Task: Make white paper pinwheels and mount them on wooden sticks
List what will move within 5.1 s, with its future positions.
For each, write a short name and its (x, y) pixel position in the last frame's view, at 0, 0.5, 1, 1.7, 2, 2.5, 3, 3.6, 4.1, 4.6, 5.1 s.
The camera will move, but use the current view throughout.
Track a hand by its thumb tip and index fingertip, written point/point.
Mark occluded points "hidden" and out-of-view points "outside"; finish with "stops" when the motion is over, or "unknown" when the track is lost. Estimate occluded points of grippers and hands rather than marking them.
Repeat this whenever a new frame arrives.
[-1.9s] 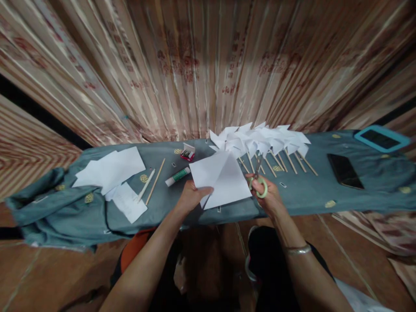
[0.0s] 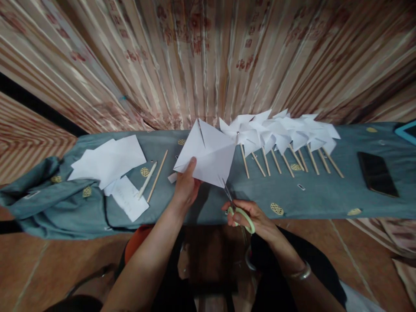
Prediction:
white paper square with diagonal slits: (207, 154) (211, 156) (211, 156) (209, 156) (209, 156) (210, 156) (219, 164) stops
left hand: (196, 157)/(195, 155) (199, 160)/(198, 155) (199, 161)/(198, 155) (197, 161)/(196, 154) (197, 161)/(196, 154) (199, 162)/(197, 155) (210, 165)/(208, 160) (210, 167)/(209, 162) (210, 166)/(207, 162) (212, 168)/(209, 164) (212, 168)/(210, 164)

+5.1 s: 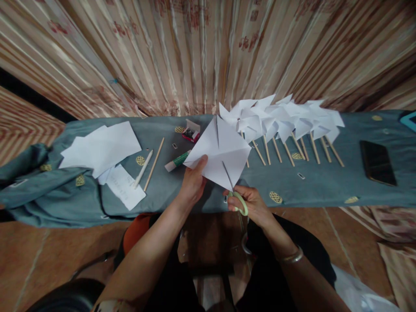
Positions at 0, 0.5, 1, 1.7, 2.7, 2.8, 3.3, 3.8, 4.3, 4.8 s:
white paper square with diagonal slits: (219, 153) (221, 154) (221, 155) (219, 153) (231, 181) (233, 184) (242, 166) (225, 159) (205, 144) (212, 148)
green-handled scissors: (234, 192) (235, 192) (235, 192) (234, 193) (273, 176) (272, 181) (276, 172) (253, 178) (235, 199) (236, 196)
left hand: (210, 155)/(208, 152) (212, 157)/(210, 152) (212, 157)/(210, 153) (210, 155)/(208, 151) (222, 171)/(221, 167) (223, 174)/(222, 168) (218, 164)/(232, 159) (228, 167)/(219, 159) (211, 154)/(201, 144) (217, 160)/(208, 150)
right hand: (226, 200)/(224, 198) (226, 201)/(224, 198) (225, 200)/(225, 197) (226, 201)/(224, 198) (258, 182)/(261, 175) (256, 185)/(258, 178) (259, 173)/(262, 168) (239, 178)/(242, 177) (229, 206)/(225, 204) (229, 201)/(225, 204)

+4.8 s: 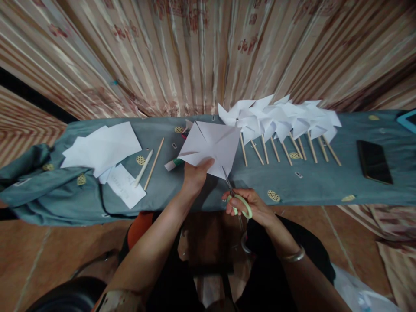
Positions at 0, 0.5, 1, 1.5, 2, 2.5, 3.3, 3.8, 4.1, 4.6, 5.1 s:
white paper square with diagonal slits: (211, 147) (212, 149) (211, 148) (210, 147) (215, 151) (215, 150) (218, 153) (220, 154) (220, 154) (222, 156) (222, 157)
left hand: (215, 159)/(207, 149) (216, 160)/(209, 151) (215, 161)/(209, 154) (214, 160)/(208, 155) (218, 164)/(212, 156) (218, 163)/(213, 155) (221, 167)/(215, 158) (222, 169)/(217, 160) (223, 168)/(216, 159) (224, 169)/(218, 161) (225, 171)/(219, 163)

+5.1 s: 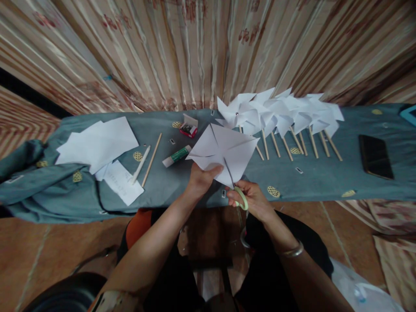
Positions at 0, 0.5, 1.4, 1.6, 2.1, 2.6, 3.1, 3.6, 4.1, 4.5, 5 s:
white paper square with diagonal slits: (221, 153) (221, 153) (206, 149) (211, 158) (218, 168) (213, 171) stops
green-handled scissors: (235, 188) (236, 189) (258, 189) (268, 180) (266, 170) (263, 167) (260, 164) (265, 169) stops
green and white glue stick: (178, 155) (178, 155) (178, 155) (178, 155) (178, 155) (178, 155) (177, 156) (221, 169) (232, 157) (242, 152) (234, 154)
white glue stick cap: (168, 161) (168, 161) (168, 161) (168, 161) (168, 161) (168, 161) (167, 161) (205, 175) (189, 160) (185, 152) (183, 153)
left hand: (224, 167)/(218, 159) (224, 167)/(217, 158) (210, 162)/(202, 151) (215, 169)/(207, 157) (222, 179)/(216, 174) (196, 170)/(192, 156) (171, 164)/(173, 155) (217, 180)/(216, 169) (192, 164)/(195, 155) (187, 157)/(190, 144) (223, 194)/(223, 175)
right hand: (224, 197)/(227, 195) (224, 196)/(227, 195) (258, 197)/(260, 188) (271, 192)/(277, 183) (268, 175)/(270, 170) unknown

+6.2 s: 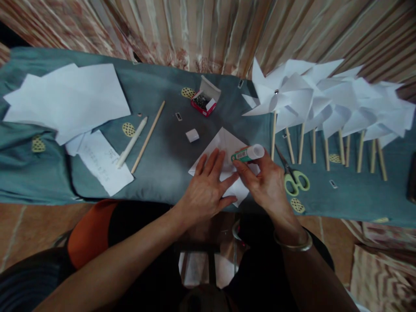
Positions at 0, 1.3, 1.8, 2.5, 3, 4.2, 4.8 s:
green and white glue stick: (247, 154) (244, 162) (249, 163) (250, 157) (246, 154) (266, 155) (292, 155)
left hand: (237, 199)/(241, 174) (237, 200)/(237, 175) (236, 200)/(240, 174) (237, 202)/(241, 176) (237, 202)/(241, 177) (236, 201)/(240, 177) (211, 160)/(214, 137)
right hand: (236, 161)/(239, 155) (235, 170)/(238, 165) (239, 171)/(243, 161) (239, 165)/(243, 157) (235, 162)/(240, 155) (252, 162)/(255, 158) (300, 150)/(286, 151)

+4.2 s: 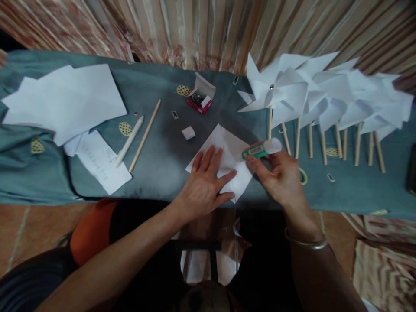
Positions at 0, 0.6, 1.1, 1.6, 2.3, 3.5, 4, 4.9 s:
green and white glue stick: (261, 150) (286, 148) (267, 152) (249, 155) (246, 158) (185, 133) stops
white glue stick cap: (188, 133) (190, 135) (201, 141) (214, 151) (221, 156) (168, 142) stops
left hand: (234, 197)/(237, 173) (207, 156)/(209, 133) (205, 147)/(208, 135) (219, 159)/(218, 146) (221, 163)/(222, 151) (180, 148)/(177, 131) (216, 193)/(223, 186) (218, 186)/(227, 179)
right hand: (247, 158)/(251, 154) (294, 143)/(281, 145) (274, 155)/(268, 148) (256, 158)/(253, 151) (253, 160)/(249, 154) (247, 180)/(238, 173) (247, 191)/(232, 182) (233, 177)/(230, 178)

